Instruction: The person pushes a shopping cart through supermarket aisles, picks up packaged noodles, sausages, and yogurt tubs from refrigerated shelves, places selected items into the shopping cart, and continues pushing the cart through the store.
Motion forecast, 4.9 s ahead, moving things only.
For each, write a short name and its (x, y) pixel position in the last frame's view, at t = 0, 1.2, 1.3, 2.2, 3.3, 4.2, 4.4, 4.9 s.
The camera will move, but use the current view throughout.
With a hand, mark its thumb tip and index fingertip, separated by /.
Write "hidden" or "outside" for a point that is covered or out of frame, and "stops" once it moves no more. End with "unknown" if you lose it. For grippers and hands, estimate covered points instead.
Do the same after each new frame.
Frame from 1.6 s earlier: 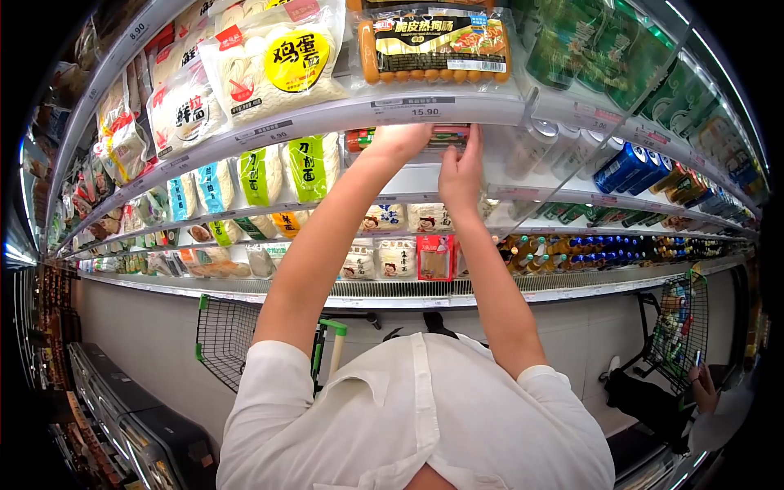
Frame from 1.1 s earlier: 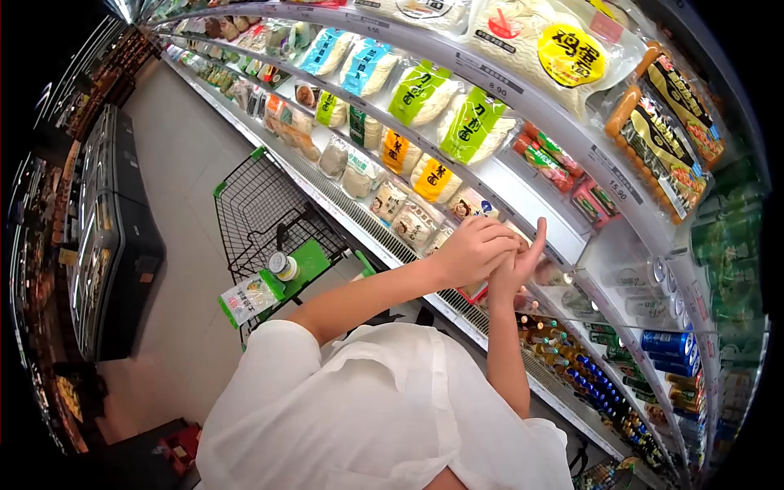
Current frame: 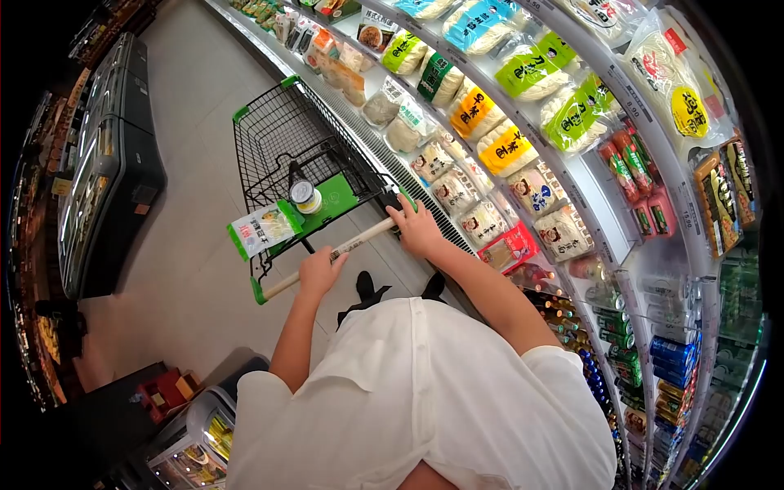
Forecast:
black shopping cart with green trim: (300, 178) (274, 132) (275, 128) (278, 129) (279, 144) stops
udon noodle pack with cartoon face: (454, 191) (454, 191) (456, 190) (455, 203) (314, 150) (315, 140) (314, 145) (314, 138)
left hand: (346, 255)/(330, 260) (289, 189)/(276, 202) (287, 187)/(275, 200) (307, 166)/(302, 166) (302, 134)/(304, 144) (319, 138)/(312, 128) (331, 146)/(331, 139) (332, 139)/(329, 137)
right hand: (406, 230)/(389, 207) (375, 163)/(393, 137) (426, 169)/(448, 159) (463, 192)/(469, 198) (307, 120)/(318, 125) (382, 130)/(385, 132) (436, 157)/(445, 152) (442, 152)/(447, 156)

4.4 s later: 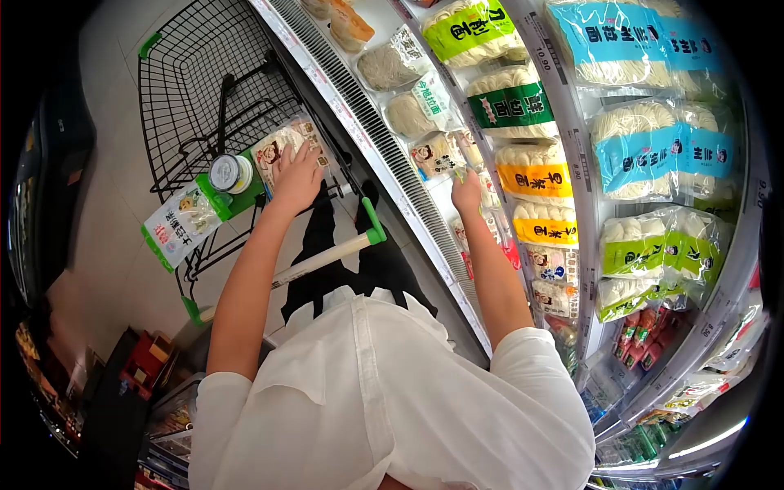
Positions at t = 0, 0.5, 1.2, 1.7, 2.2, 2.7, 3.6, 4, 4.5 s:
black shopping cart with green trim: (230, 132) (230, 132) (230, 132) (230, 132) (230, 132) (212, 134) (158, 93) (142, 67) (125, 41)
udon noodle pack with cartoon face: (289, 154) (294, 153) (277, 188) hidden hidden hidden hidden hidden hidden
udon noodle pack with cartoon face: (481, 189) (480, 181) (439, 195) (281, 158) (293, 151) (291, 6) stops
left hand: (319, 170)/(316, 150) (321, 163)/(315, 148) (383, 220)/(364, 186) (256, 190)/(254, 176) (268, 185)/(250, 170) (207, 275)/(211, 282) (158, 228)/(164, 240) (122, 185)/(127, 201) (96, 124)/(97, 142)
right hand: (455, 176)/(466, 167) (460, 159)/(464, 161) (453, 251)/(449, 247) (288, 173)/(311, 183) (298, 189)/(293, 171) (314, 259)/(334, 245) (259, 174)/(277, 143) (213, 120)/(233, 95) (164, 48)/(181, 31)

